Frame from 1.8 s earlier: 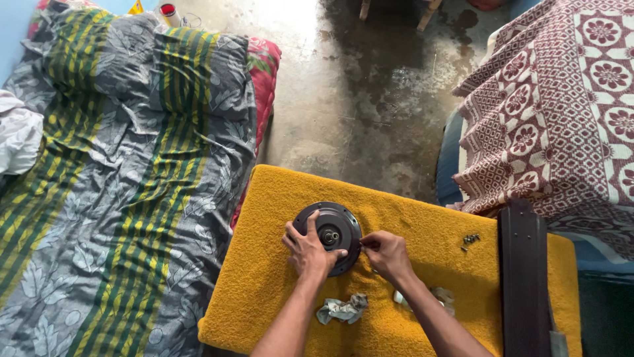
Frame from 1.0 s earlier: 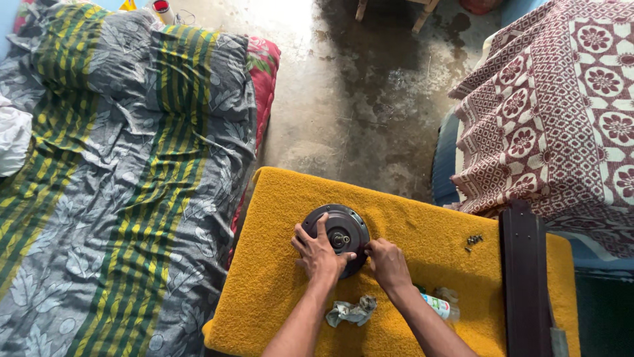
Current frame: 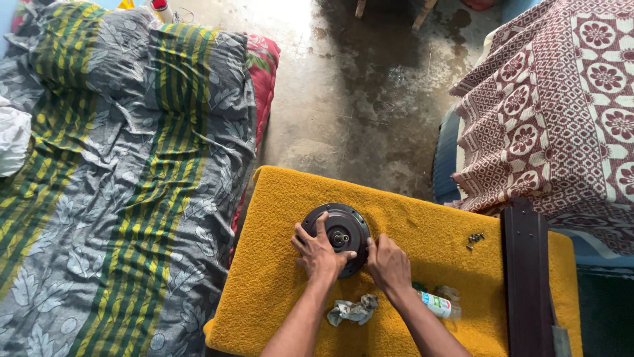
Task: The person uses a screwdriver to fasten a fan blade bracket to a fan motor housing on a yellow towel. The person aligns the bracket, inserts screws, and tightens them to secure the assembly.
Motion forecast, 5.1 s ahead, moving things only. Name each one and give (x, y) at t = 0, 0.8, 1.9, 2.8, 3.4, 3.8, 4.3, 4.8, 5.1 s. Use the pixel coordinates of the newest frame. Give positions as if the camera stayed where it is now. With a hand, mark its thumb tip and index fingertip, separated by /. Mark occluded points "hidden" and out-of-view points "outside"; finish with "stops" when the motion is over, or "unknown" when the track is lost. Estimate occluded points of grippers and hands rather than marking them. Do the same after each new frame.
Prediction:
green-handled screwdriver: (417, 286) (417, 286) (403, 270) (391, 249) stops
right hand: (372, 241)/(379, 251) (365, 256)/(374, 251) (400, 272)/(402, 268) (397, 243)/(394, 245) (398, 241)/(396, 246) (394, 243)/(395, 251) (388, 239)/(400, 246) (395, 237)/(396, 242) (394, 240)/(389, 229)

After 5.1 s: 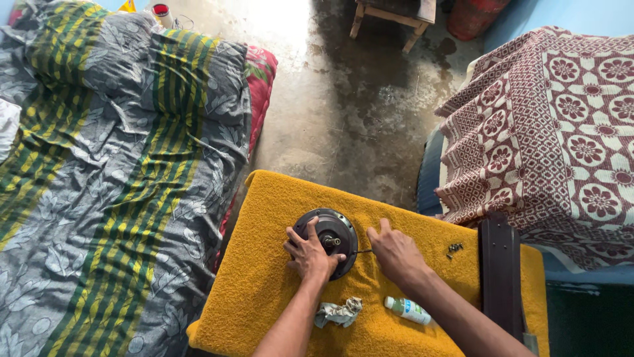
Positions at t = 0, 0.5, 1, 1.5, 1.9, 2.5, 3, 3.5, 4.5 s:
right hand: (382, 245)/(377, 234) (385, 251)/(380, 241) (387, 250)/(381, 237) (384, 254)/(380, 243) (374, 256)/(388, 251) (385, 253)/(383, 244) (383, 250)/(385, 246) (373, 255)/(387, 252) (379, 248)/(387, 250)

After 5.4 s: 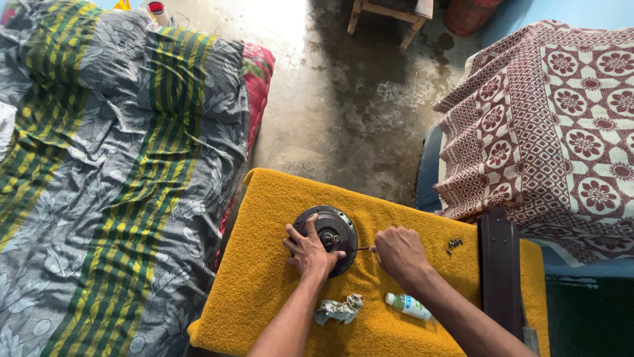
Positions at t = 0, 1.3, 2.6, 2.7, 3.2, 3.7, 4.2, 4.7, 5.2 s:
right hand: (378, 247)/(390, 250) (371, 249)/(388, 251) (371, 255)/(388, 264) (372, 266)/(383, 253) (373, 250)/(388, 260) (388, 257)/(381, 244) (380, 256)/(383, 270) (385, 257)/(391, 251) (379, 251)/(386, 265)

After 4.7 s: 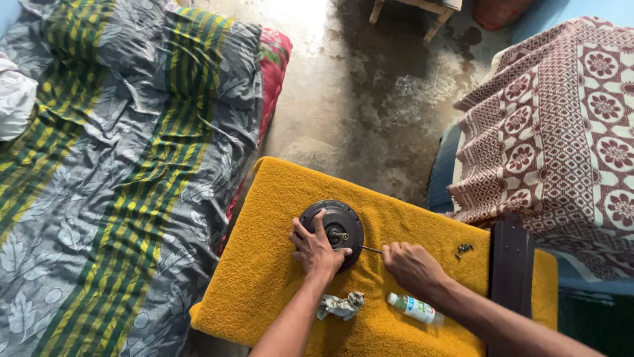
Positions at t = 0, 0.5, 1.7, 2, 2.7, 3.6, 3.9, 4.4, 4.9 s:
right hand: (392, 259)/(398, 253) (386, 253)/(392, 268) (397, 247)/(397, 246) (399, 247)/(399, 245) (394, 253)/(399, 249) (391, 266)/(400, 268) (391, 254)/(400, 261) (390, 256)/(403, 269) (398, 254)/(399, 266)

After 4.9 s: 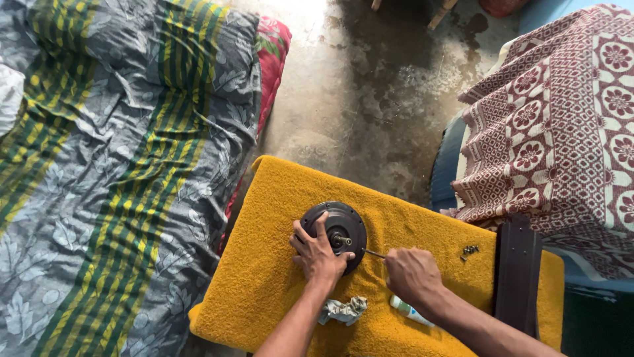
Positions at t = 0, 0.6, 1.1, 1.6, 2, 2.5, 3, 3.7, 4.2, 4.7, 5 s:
round dark fan motor housing: (333, 238) (331, 239) (334, 240) (338, 244) (338, 249) (347, 240) (357, 251) (354, 251) (349, 264) (347, 267) (354, 263)
green-handled screwdriver: (388, 258) (386, 253) (413, 264) (413, 276) (413, 286) stops
left hand: (350, 256)/(325, 213) (349, 257)/(323, 213) (351, 257)/(321, 213) (365, 231)/(349, 249) (356, 214)/(347, 238) (359, 209)/(348, 234) (368, 220)/(357, 247) (375, 226)/(364, 253) (366, 231)/(355, 260) (360, 234)/(351, 263) (371, 234)/(360, 261)
right hand: (400, 259)/(402, 271) (384, 253)/(402, 256) (412, 270)/(413, 268) (362, 220)/(361, 209) (352, 219)/(346, 223) (375, 289)/(372, 288) (394, 260)/(381, 260) (383, 267)/(372, 261) (358, 296)/(358, 291) (386, 250)/(374, 245) (380, 238)/(370, 231)

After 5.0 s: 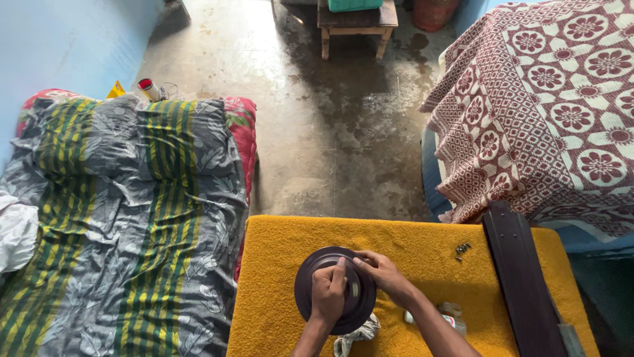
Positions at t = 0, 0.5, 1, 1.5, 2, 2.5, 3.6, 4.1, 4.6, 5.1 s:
round dark fan motor housing: (336, 291) (335, 289) (325, 282) (336, 280) (337, 279) (340, 283) (327, 283) (326, 285) (321, 286) (321, 286)
left hand: (340, 260)/(338, 288) (347, 256)/(339, 285) (321, 247)/(326, 276) (330, 246)/(330, 275) (332, 246)/(333, 276) (338, 252)/(340, 280) (301, 261)/(293, 261) (299, 285)/(294, 279) (300, 286)/(298, 282) (299, 291)/(296, 282)
right hand: (356, 260)/(348, 254) (359, 258)/(351, 254) (369, 310)/(366, 311) (382, 261)/(368, 267) (379, 261)/(363, 269) (372, 269)/(361, 272) (357, 285)/(365, 272) (336, 288)/(332, 285) (309, 272)/(335, 280) (321, 285)/(328, 288)

